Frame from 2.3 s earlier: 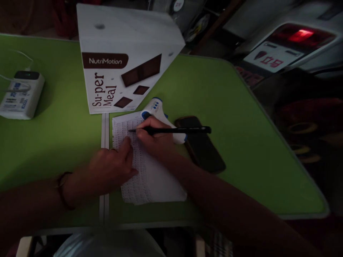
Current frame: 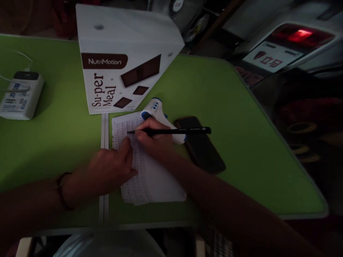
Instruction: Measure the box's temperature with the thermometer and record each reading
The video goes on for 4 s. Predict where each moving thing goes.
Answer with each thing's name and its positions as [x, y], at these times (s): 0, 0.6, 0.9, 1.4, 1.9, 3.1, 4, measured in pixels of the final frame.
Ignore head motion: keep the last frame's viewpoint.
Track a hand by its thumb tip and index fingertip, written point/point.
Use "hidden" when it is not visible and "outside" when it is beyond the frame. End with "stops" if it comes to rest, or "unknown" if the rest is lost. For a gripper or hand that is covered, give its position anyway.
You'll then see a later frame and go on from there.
black pen: [169, 131] [169, 132] [170, 131] [171, 131] [172, 129] [176, 133] [146, 149]

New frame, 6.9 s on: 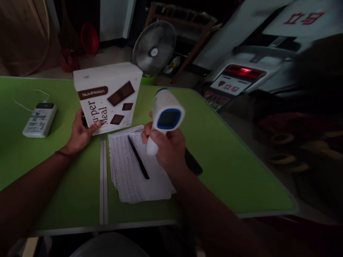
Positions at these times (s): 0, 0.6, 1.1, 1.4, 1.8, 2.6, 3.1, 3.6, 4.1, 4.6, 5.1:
black pen: [139, 158] [139, 158] [139, 158] [139, 158] [139, 158] [139, 158] [139, 158] [139, 158] [141, 147] [150, 143] [157, 146]
white NutriMotion Super Meal box: hidden [123, 112] [123, 111] [122, 112] [122, 112] [122, 112] [112, 103] [113, 101] [119, 98] stops
white and blue infrared thermometer: [163, 120] [142, 130] [135, 132] [136, 131] [134, 131] [134, 132] [148, 132] [142, 129] stops
right hand: [148, 128]/[148, 122] [132, 137]/[131, 145] [126, 135]/[123, 140] [125, 135]/[122, 136] [123, 136]/[122, 138] [122, 138]/[121, 137] [143, 135]/[147, 140] [139, 136]/[144, 133] [139, 139]/[131, 136] [133, 132]/[127, 134] [133, 143]/[132, 140]

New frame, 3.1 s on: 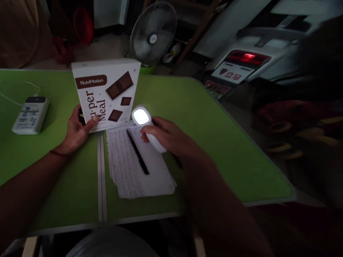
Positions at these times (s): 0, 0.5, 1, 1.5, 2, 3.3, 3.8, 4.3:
black pen: [138, 152] [138, 152] [139, 142] [149, 136] [156, 139] [151, 135] stops
white NutriMotion Super Meal box: [106, 95] [108, 92] [114, 89] stops
left hand: [100, 117]/[92, 107] [98, 117]/[91, 110] [119, 149]/[120, 147] [128, 177]/[121, 152] [130, 178]/[121, 153] stops
right hand: [141, 128]/[145, 133] [137, 129]/[142, 126] [137, 132]/[128, 129] [130, 125]/[124, 128] [131, 137]/[129, 134] [128, 135]/[130, 138] stops

